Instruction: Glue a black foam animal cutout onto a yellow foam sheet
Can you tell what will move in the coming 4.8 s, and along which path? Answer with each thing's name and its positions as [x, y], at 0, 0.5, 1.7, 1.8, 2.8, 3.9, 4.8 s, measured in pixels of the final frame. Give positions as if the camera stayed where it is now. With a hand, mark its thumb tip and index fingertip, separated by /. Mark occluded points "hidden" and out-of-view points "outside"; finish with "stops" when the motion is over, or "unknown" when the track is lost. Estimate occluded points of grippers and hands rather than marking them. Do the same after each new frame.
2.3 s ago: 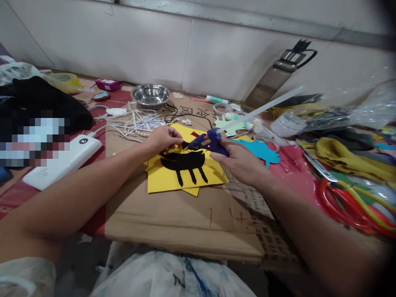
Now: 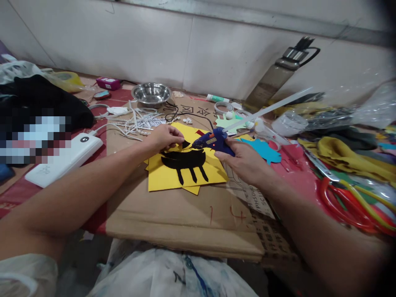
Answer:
blue hot glue gun: [214, 140] [220, 140] [222, 140] [222, 140] [222, 140] hidden [224, 140]
left hand: [186, 142]/[183, 141] [186, 143]/[185, 143] [187, 143]/[186, 143] [187, 145]/[186, 144] [188, 146]/[186, 146] [184, 146]/[184, 145] [181, 152]/[189, 153]
right hand: [214, 150]/[211, 144] [218, 152]/[219, 151] stops

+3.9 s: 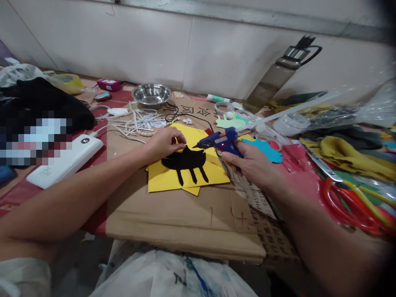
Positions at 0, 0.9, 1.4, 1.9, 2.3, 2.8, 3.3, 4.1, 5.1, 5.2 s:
blue hot glue gun: hidden [224, 140] [226, 139] [225, 140] [224, 140] [225, 138] [225, 136] [227, 130] stops
small black foam triangle: [186, 149] hidden hidden [188, 148] [189, 147] [187, 147] [189, 150] [191, 148] [196, 153] [196, 153]
left hand: [184, 147]/[184, 146] [181, 152]/[189, 153] [178, 151]/[189, 153] [173, 146]/[185, 146] [175, 155]/[185, 158] [180, 144]/[181, 144] [186, 145]/[185, 146] [188, 149]/[186, 150] [189, 149]/[188, 152] [190, 148]/[189, 151]

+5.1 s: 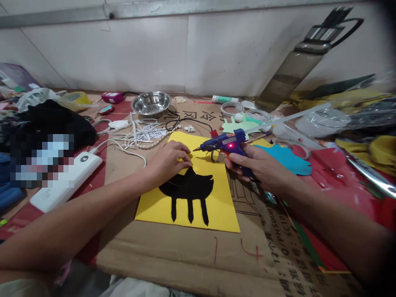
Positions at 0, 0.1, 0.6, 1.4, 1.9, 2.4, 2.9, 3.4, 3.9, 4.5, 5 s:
blue hot glue gun: [230, 143] [230, 143] [233, 146] [233, 150] [232, 150] [231, 151] [230, 154] [227, 158] [228, 158] [226, 160] [226, 162]
black foam animal cutout: [187, 186] [187, 187] [188, 190] [186, 196] stops
yellow foam sheet: [184, 199] [183, 199] [184, 203] [180, 207] stops
left hand: [191, 163]/[190, 165] [191, 161]/[191, 164] [193, 169]/[193, 171] [192, 168]/[191, 170] [190, 168]/[190, 170] [191, 168]/[191, 170] [189, 169]/[190, 171] [190, 170]/[190, 172] [191, 170]/[191, 171] [189, 174]/[188, 176] [188, 175]/[187, 177]
right hand: [225, 155]/[229, 158] [225, 156]/[230, 158] [228, 159]/[232, 164] [229, 161]/[233, 166] [228, 164]/[232, 170] [227, 166]/[233, 171] [227, 168]/[232, 171] [226, 170]/[228, 173] [226, 171]/[235, 177] [226, 172]/[221, 172] [226, 175]/[216, 169]

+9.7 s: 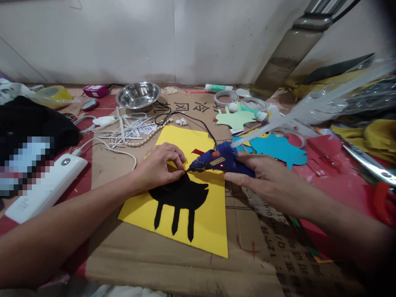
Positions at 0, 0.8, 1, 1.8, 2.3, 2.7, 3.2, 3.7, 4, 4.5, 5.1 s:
blue hot glue gun: [220, 158] [223, 160] [224, 160] [237, 155] [255, 152] [263, 148] [260, 145] [252, 145] [236, 135] [225, 144] [222, 140]
small yellowish scrap: hidden hidden hidden hidden hidden hidden hidden [171, 164] [157, 163] [161, 161] [171, 154]
left hand: [182, 172]/[179, 173] [184, 169]/[180, 170] [184, 170]/[180, 170] [185, 164]/[176, 170] [184, 181]/[190, 178] [186, 191]/[192, 187] [185, 182]/[184, 165] [173, 148]/[172, 148] [159, 149]/[156, 155] [156, 162]/[157, 160] [170, 157]/[163, 155]
right hand: [220, 171]/[216, 164] [222, 171]/[215, 166] [224, 170]/[218, 170] [237, 171]/[233, 169] [253, 171]/[252, 174] [257, 168]/[261, 168] [253, 164]/[261, 164] [245, 163]/[247, 159] [226, 155]/[231, 154] [217, 158]/[224, 158] [223, 145]/[225, 150]

